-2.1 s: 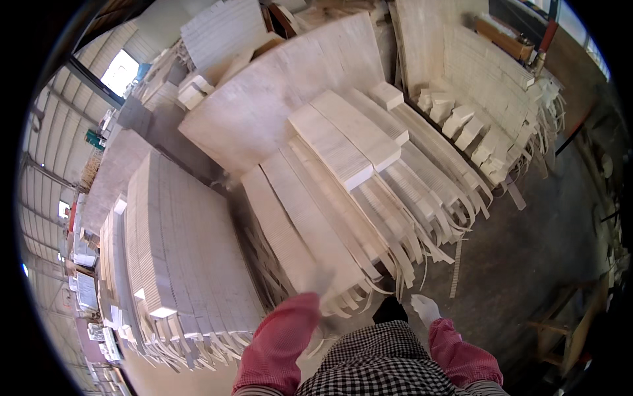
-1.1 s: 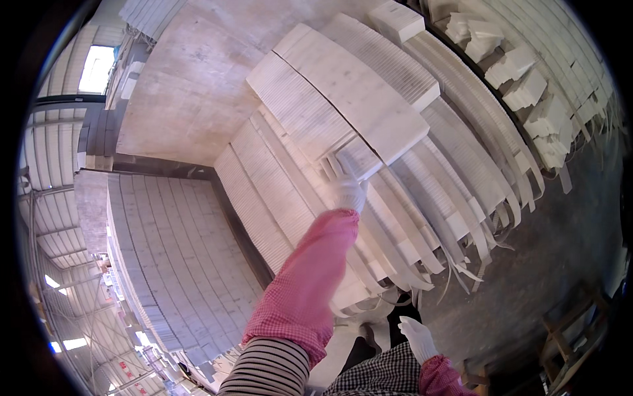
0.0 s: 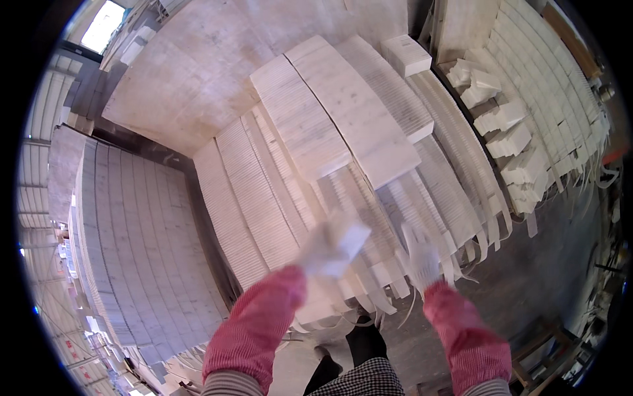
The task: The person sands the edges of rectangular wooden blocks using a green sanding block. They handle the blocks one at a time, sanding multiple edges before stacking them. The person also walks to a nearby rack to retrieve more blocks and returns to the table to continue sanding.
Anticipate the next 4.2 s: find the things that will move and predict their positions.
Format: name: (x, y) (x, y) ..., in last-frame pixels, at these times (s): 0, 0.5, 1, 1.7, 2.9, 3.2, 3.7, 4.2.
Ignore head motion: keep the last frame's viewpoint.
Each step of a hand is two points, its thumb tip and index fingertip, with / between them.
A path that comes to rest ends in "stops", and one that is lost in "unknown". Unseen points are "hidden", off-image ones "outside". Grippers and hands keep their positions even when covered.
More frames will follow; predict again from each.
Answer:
stack of white rectangular blocks: (343, 247) (346, 360) (341, 351) (304, 367) outside outside outside outside
stack of white rectangular blocks: (395, 170) (385, 169) (389, 171) (411, 297) outside outside outside outside
left hand: (354, 254)/(342, 225) (349, 368)/(335, 351) (344, 364)/(327, 343) (306, 388)/(296, 366) outside outside outside outside
right hand: (402, 251)/(407, 227) (393, 169)/(385, 149) (397, 165)/(385, 150) (392, 263)/(386, 251) outside outside outside outside

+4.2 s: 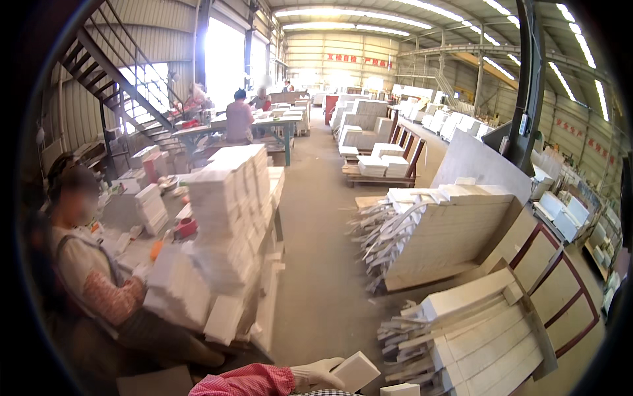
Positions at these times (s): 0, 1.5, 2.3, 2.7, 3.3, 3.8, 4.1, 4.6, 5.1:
stack of white rectangular blocks: (354, 372) (331, 169) (307, 144) (289, 142) (267, 143) (256, 149) (246, 154) (223, 159) (203, 162)
stack of white rectangular blocks: (400, 390) hidden hidden (307, 146) (275, 146) (250, 147) (224, 152) (201, 164) (199, 168)
left hand: (344, 387)/(352, 370) (331, 180)/(329, 184) (308, 152)/(306, 157) (291, 149)/(286, 154) (271, 149)/(263, 156) (260, 156)/(253, 164) (250, 159)/(246, 170) (228, 166)/(225, 173) (208, 169)/(204, 175)

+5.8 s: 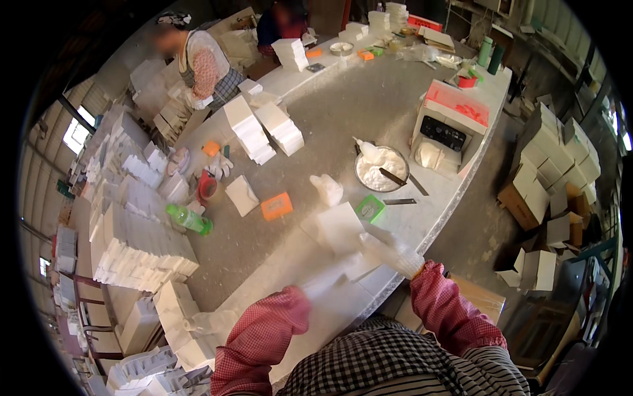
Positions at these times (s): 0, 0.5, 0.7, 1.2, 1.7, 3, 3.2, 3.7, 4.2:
stack of white rectangular blocks: (343, 234) (350, 237) (354, 233) (358, 241) (346, 237) (348, 233) stops
stack of white rectangular blocks: (353, 261) (345, 256) (349, 251) (360, 260) (357, 264) (373, 257) stops
left hand: (355, 255)/(353, 256) (346, 266)/(346, 259) (349, 263)/(350, 259) (359, 267)/(357, 268) (353, 268)/(347, 260) (366, 275)/(346, 264) (352, 283)/(329, 278) (345, 285)/(328, 282) (346, 284)/(332, 281)
right hand: (362, 238)/(359, 229) (360, 234)/(362, 223) (365, 233)/(365, 227) (370, 239)/(365, 229) (359, 228)/(345, 218) (395, 257)/(381, 230) (397, 247)/(386, 217) (443, 142)/(445, 125) (448, 126)/(448, 116)

